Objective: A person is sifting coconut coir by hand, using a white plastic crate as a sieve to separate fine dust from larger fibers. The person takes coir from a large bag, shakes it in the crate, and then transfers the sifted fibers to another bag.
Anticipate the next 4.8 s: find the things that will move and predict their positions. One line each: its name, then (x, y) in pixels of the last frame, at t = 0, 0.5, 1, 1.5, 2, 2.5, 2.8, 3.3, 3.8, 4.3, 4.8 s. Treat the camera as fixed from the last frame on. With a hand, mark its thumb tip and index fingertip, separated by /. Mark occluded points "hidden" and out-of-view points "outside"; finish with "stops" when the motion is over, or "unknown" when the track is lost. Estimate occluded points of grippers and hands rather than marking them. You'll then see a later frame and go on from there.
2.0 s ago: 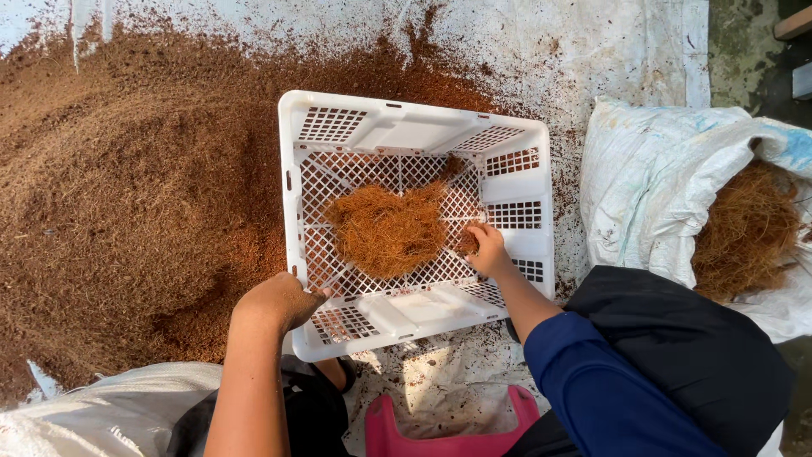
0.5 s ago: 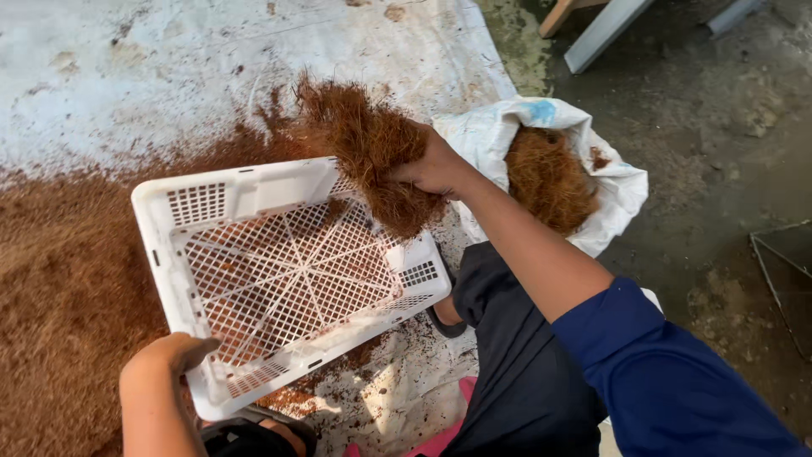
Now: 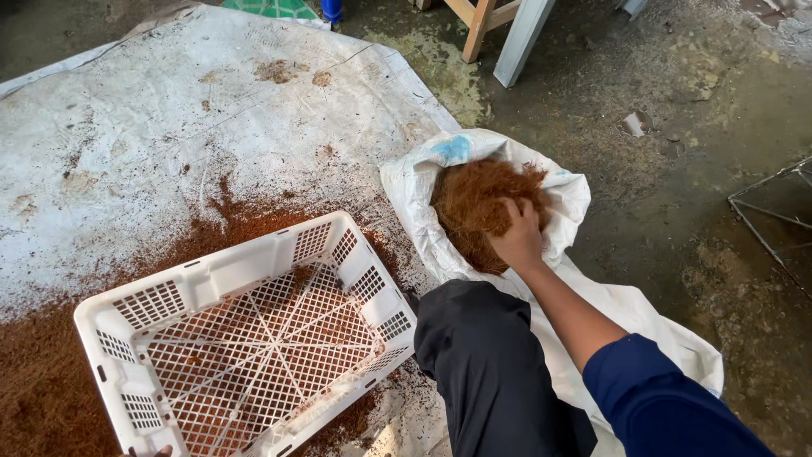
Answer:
white plastic crate: (258, 353) (254, 344) (250, 335) (194, 319) (190, 375) (209, 382) (229, 377) (225, 410) stops
clump of sifted coir fibers: (488, 199) (464, 217) hidden hidden hidden hidden hidden hidden hidden hidden hidden
small dark tuft of coir: (302, 273) (302, 273) (302, 273) (250, 174) (298, 184) hidden hidden hidden hidden hidden hidden
right hand: (486, 235)/(501, 206) (460, 221)/(484, 187) (396, 204)/(400, 195) (231, 229)/(220, 178) (285, 217)/(271, 217) (482, 175)/(489, 182) (370, 215)/(366, 193) outside outside outside outside

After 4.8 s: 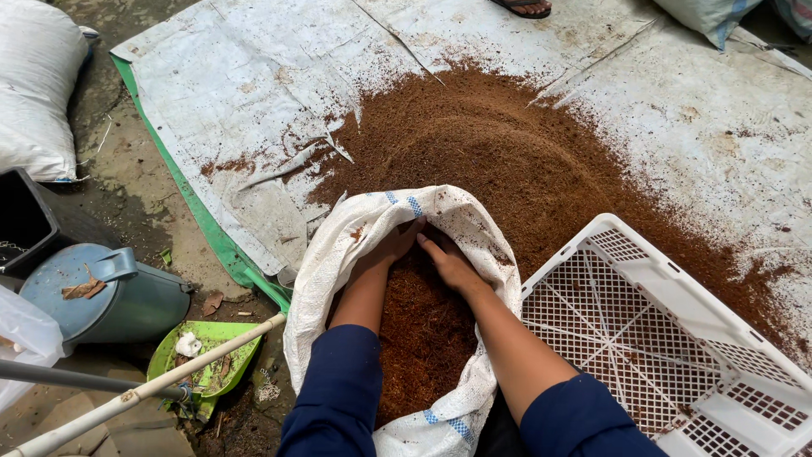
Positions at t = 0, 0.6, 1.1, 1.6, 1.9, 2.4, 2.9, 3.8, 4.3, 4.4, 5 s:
handful of raw coir: hidden (410, 285) (412, 298) (406, 295) (409, 306) (474, 239) (775, 292) (631, 350) stops
left hand: (425, 210)/(413, 219) (427, 257)/(407, 254) (407, 279)/(355, 272) (420, 284)/(361, 293) (418, 280)/(366, 299) (510, 230)/(415, 221) outside/(686, 248) (605, 274)/(596, 252) (434, 296)/(410, 278) (430, 355)/(391, 304) (427, 394)/(407, 332)
right hand: (415, 244)/(431, 246) (413, 266)/(408, 275) (406, 270)/(416, 287) (408, 277)/(426, 279) (407, 284)/(439, 284) (483, 232)/(463, 231) (758, 288)/(727, 281) (685, 389)/(691, 383) (450, 292)/(444, 273) (415, 315)/(422, 288) (431, 382)/(436, 307)

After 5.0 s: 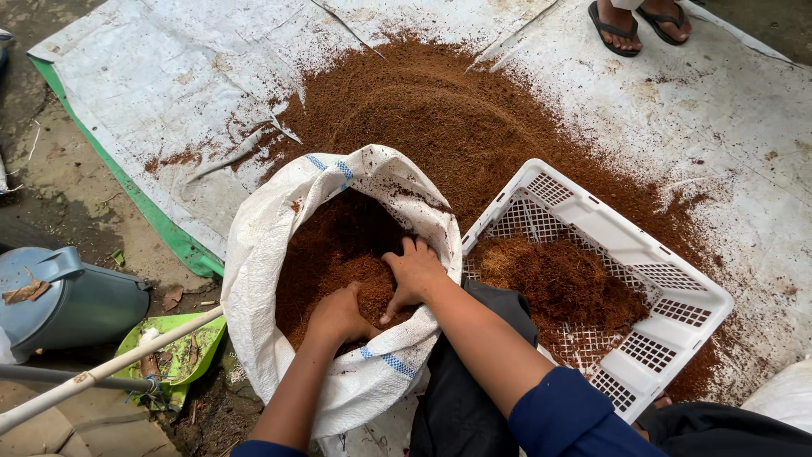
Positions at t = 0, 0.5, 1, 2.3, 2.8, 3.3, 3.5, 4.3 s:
handful of raw coir: (370, 287) (379, 290) (382, 291) (436, 164) (629, 222) (642, 232) (643, 221) (661, 261)
left hand: (382, 344)/(362, 293) (389, 338)/(365, 285) (392, 343)/(367, 266) (422, 208)/(456, 126) (588, 260)/(622, 197) (640, 246)/(623, 222) (603, 232)/(601, 225) (679, 291)/(656, 240)
right hand: (383, 331)/(386, 266) (384, 315)/(403, 271) (384, 326)/(374, 281) (423, 202)/(421, 160) (620, 249)/(628, 229) (620, 273)/(653, 221) (644, 284)/(697, 214) (641, 286)/(654, 292)

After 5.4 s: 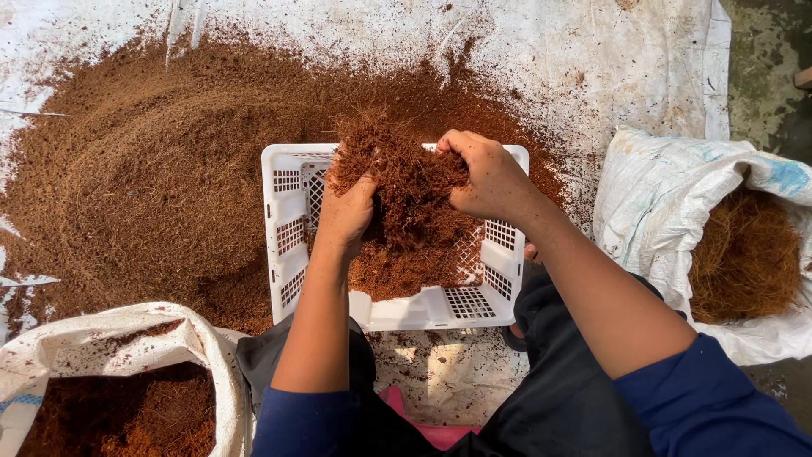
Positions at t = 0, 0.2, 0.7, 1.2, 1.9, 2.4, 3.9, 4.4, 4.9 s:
left hand: (378, 186)/(376, 178) (373, 174)/(356, 159) (404, 218)/(397, 180) (426, 177)/(403, 154) (410, 164)/(406, 147) (423, 175)/(404, 155) (373, 227)/(324, 188) (367, 235)/(324, 199) (367, 246)/(329, 214)
right hand: (461, 198)/(443, 169) (462, 191)/(443, 172) (435, 193)/(415, 174) (424, 191)/(433, 195) (395, 214)/(398, 180) (407, 188)/(422, 189) (427, 220)/(443, 214) (416, 269)/(421, 260) (394, 279)/(393, 267)

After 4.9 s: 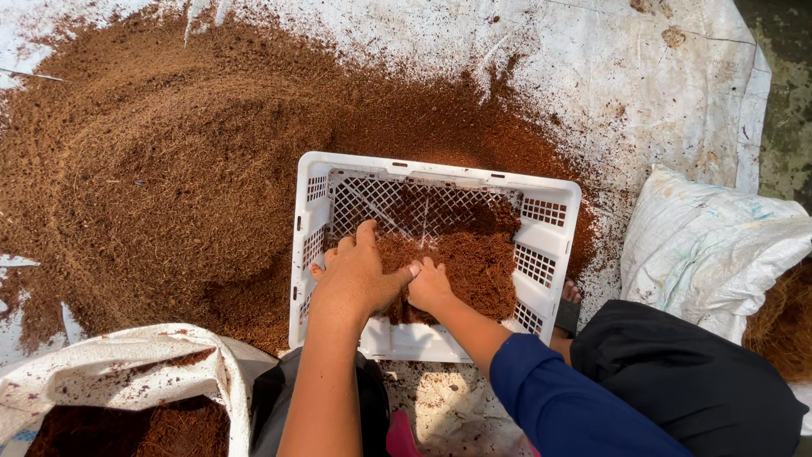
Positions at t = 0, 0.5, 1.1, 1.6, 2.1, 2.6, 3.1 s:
white plastic crate: (434, 260) (428, 256) (520, 209) (470, 194) (481, 199) (504, 138) (482, 168)
left hand: (413, 275)/(369, 232) (307, 267)/(271, 268) (263, 242)/(282, 253) (233, 219)/(246, 226) (255, 222)/(274, 247) (257, 199)/(288, 252) (274, 198)/(298, 244)
right hand: (410, 297)/(409, 283) (544, 275)/(570, 279) (719, 199)/(714, 202) (676, 192)/(657, 209) (671, 184)/(652, 197) (734, 174)/(696, 194) (682, 177)/(657, 199)

